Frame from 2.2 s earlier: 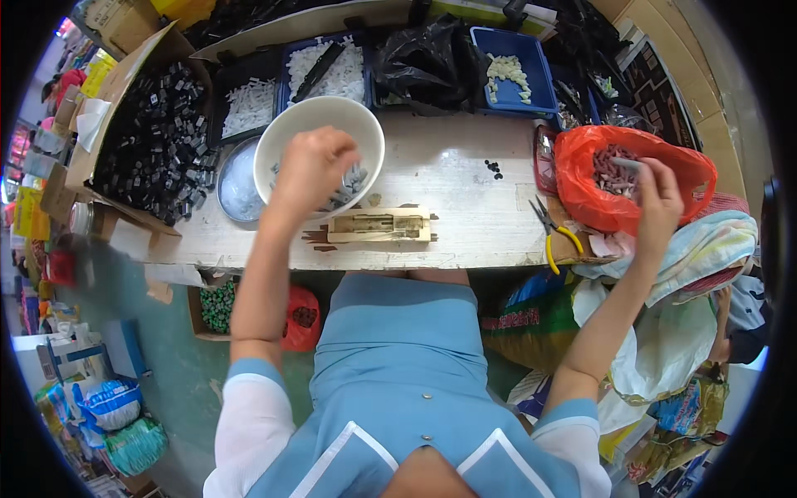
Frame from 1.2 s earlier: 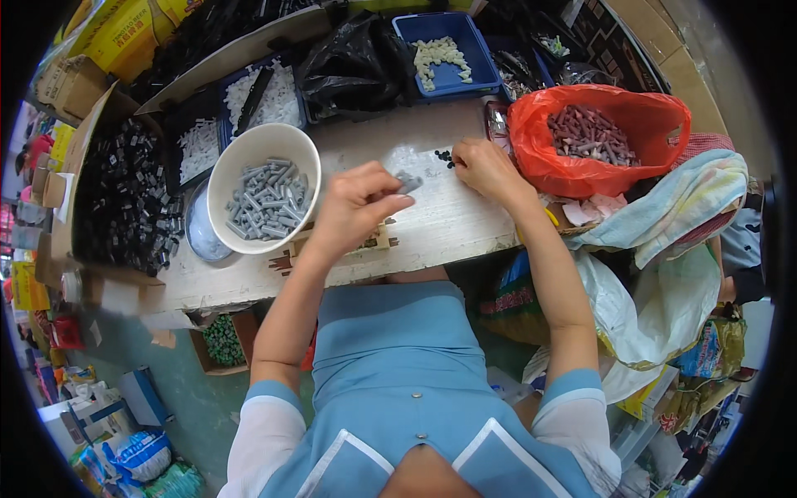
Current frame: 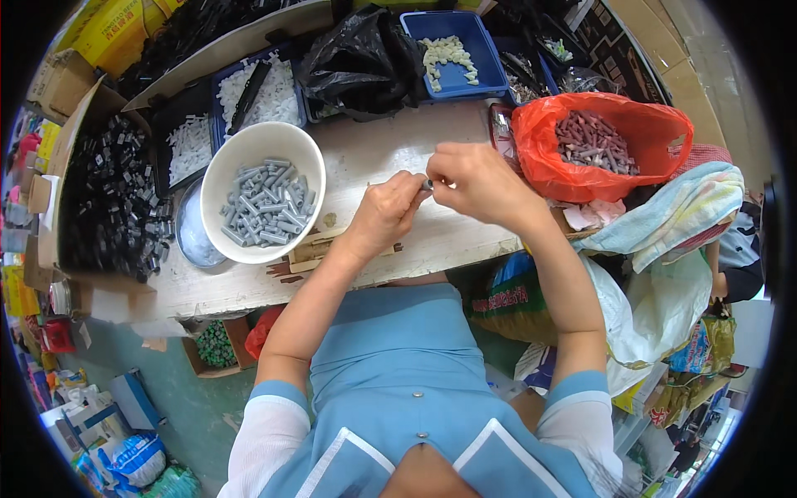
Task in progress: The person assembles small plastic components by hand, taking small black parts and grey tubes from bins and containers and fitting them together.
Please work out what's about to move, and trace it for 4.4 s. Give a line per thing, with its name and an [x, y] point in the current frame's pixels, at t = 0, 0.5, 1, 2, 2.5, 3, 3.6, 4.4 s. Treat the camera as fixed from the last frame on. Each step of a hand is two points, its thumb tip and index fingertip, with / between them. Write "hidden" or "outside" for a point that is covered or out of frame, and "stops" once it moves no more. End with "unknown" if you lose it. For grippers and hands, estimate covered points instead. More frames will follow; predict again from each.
grey plastic tube: [425, 186] [420, 178] [415, 176] [412, 175] [408, 177] [414, 182] [418, 191] hidden
left hand: [424, 194]/[423, 186] [424, 189]/[423, 173] [420, 184]/[425, 172] [417, 184]/[417, 171] [416, 187]/[412, 176] [421, 192]/[419, 179] [421, 202]/[424, 194] [267, 162]/[272, 159]
right hand: [440, 183]/[442, 175] [445, 182]/[435, 174] [449, 76]/[448, 71] [425, 166]/[426, 162] [421, 168]/[422, 162] [422, 177]/[423, 172] [430, 180]/[424, 179] [627, 130]/[628, 120]

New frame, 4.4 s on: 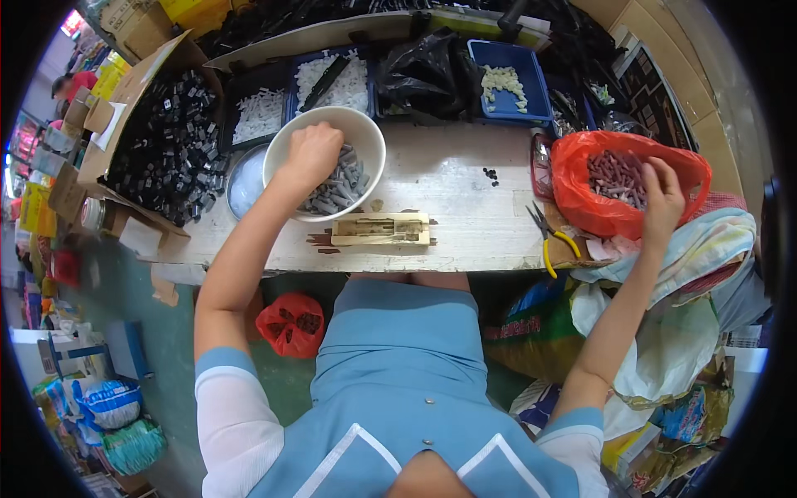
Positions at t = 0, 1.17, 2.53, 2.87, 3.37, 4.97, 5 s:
grey plastic tube: hidden [452, 190] [456, 191] [458, 183] [455, 182] [640, 163] [648, 167]
left hand: [326, 146]/[331, 144] [462, 199]/[456, 193] [463, 198]/[464, 188] [466, 193]/[463, 184] [465, 192]/[463, 182] [372, 168]/[367, 158] [355, 162]/[350, 152]
right hand: [649, 167]/[650, 158] [509, 182]/[506, 180] [471, 192]/[468, 186] [506, 104]/[505, 101] [499, 93]/[497, 87] [658, 164]/[656, 161] [669, 165]/[668, 160]

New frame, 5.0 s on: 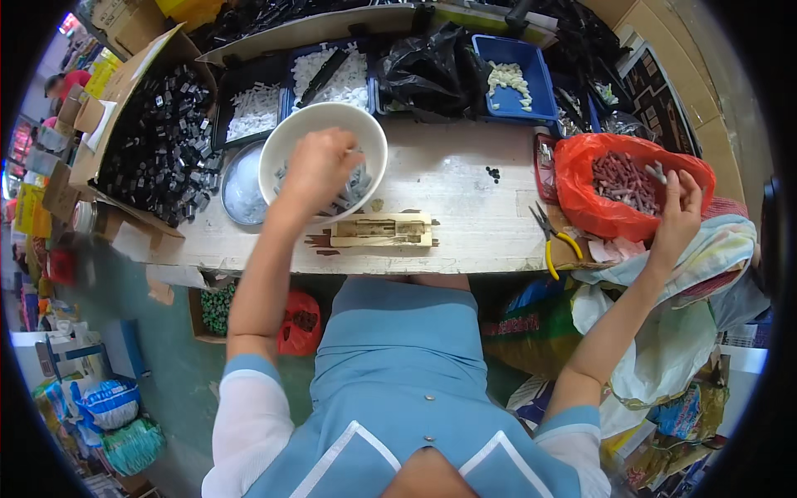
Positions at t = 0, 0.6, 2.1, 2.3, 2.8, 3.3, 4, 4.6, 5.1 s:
grey plastic tube: hidden hidden hidden [464, 181] [465, 189] [467, 184] [466, 186] [626, 172] hidden
left hand: [357, 160]/[351, 149] [321, 150]/[322, 144] [467, 195]/[464, 187] [469, 191]/[466, 186] [471, 195]/[467, 190] [472, 194]/[469, 187] [470, 196]/[466, 188] [424, 194]/[423, 180] [344, 154]/[345, 150]
right hand: [676, 173]/[675, 168] [506, 181]/[505, 178] [474, 192]/[472, 183] [520, 138]/[519, 129] [521, 93]/[517, 91] [490, 160]/[490, 157] [480, 183]/[477, 179] [646, 175]/[645, 166] [518, 181]/[516, 177]

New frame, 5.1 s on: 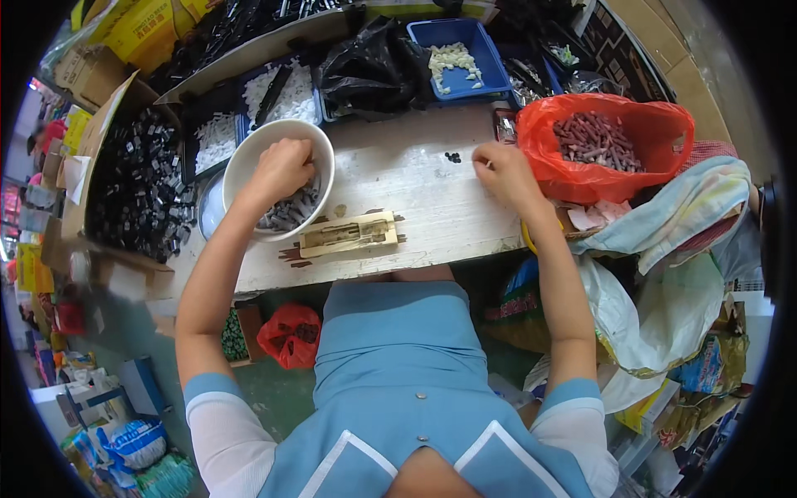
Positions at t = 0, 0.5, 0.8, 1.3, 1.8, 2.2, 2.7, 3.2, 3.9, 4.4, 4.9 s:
grey plastic tube: hidden [408, 171] [424, 169] [435, 177] [425, 171] [426, 172] [428, 174] [426, 174] [429, 180] [433, 194] [472, 191]
left hand: [305, 166]/[306, 162] [419, 180]/[415, 172] [440, 183]/[437, 174] [436, 186]/[440, 171] [433, 178]/[430, 172] [433, 179]/[431, 173] [438, 183]/[436, 175] [435, 184]/[430, 176] [442, 188]/[438, 181] [449, 207]/[443, 203] [434, 222]/[433, 199]
right hand: [483, 161]/[481, 157] [465, 158]/[465, 157] [471, 158]/[471, 154] [445, 177]/[448, 171] [477, 76]/[472, 71] [468, 72]/[471, 68] [443, 164]/[442, 163] [440, 169]/[437, 164] [443, 174]/[440, 173] [449, 191]/[448, 185] [495, 187]/[494, 182]

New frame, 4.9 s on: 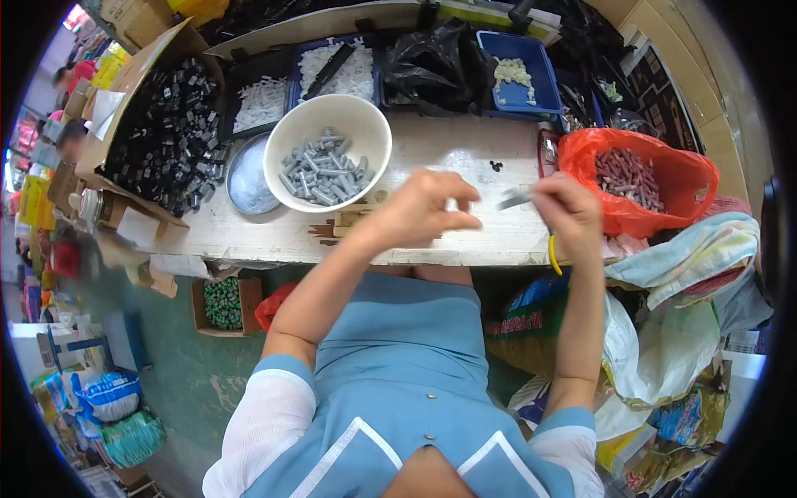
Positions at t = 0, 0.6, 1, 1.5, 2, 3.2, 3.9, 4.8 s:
grey plastic tube: hidden hidden [384, 122] [467, 176] stops
left hand: [476, 224]/[477, 201] [321, 141]/[324, 140] [378, 136]/[379, 125] [468, 184]/[463, 180] [470, 182]/[472, 171] [475, 186]/[474, 178] [474, 187]/[470, 177] [475, 188]/[476, 179]
right hand: [537, 200]/[537, 196] [560, 171]/[559, 165] [503, 170]/[501, 164] [505, 187]/[507, 183] [504, 189]/[501, 186] [517, 124]/[518, 119] [514, 88]/[517, 82] [495, 169]/[493, 163]

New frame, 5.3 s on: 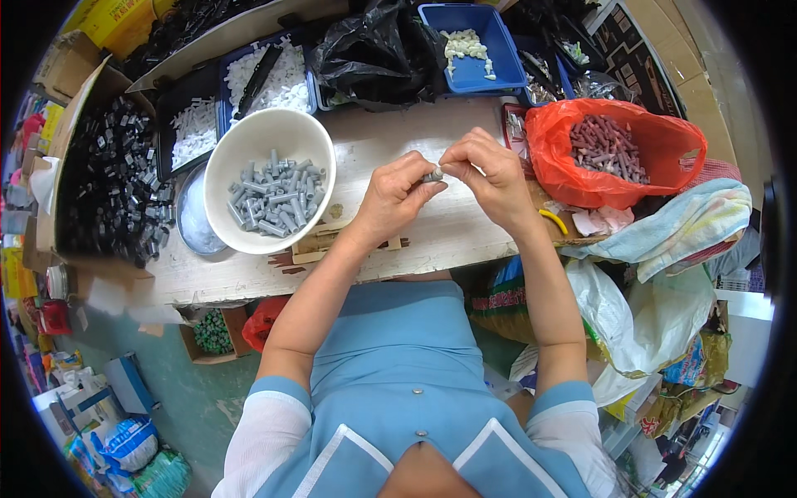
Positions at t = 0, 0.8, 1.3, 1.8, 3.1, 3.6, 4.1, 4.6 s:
grey plastic tube: [432, 177] [525, 149] hidden hidden hidden hidden hidden hidden
grey plastic tube: hidden hidden hidden [316, 135] [423, 183] [424, 180] stops
left hand: [440, 187]/[437, 175] [427, 222]/[416, 197] [294, 183]/[287, 178] [313, 139]/[318, 132] [432, 192]/[435, 179] [437, 191]/[434, 181] [440, 188]/[437, 180] [441, 192]/[441, 182]
right hand: [447, 167]/[452, 162] [551, 142]/[550, 142] [526, 155]/[525, 149] [469, 150]/[466, 144] [443, 187]/[442, 178] [453, 186]/[441, 176] [517, 79]/[515, 74] [482, 57]/[477, 56]

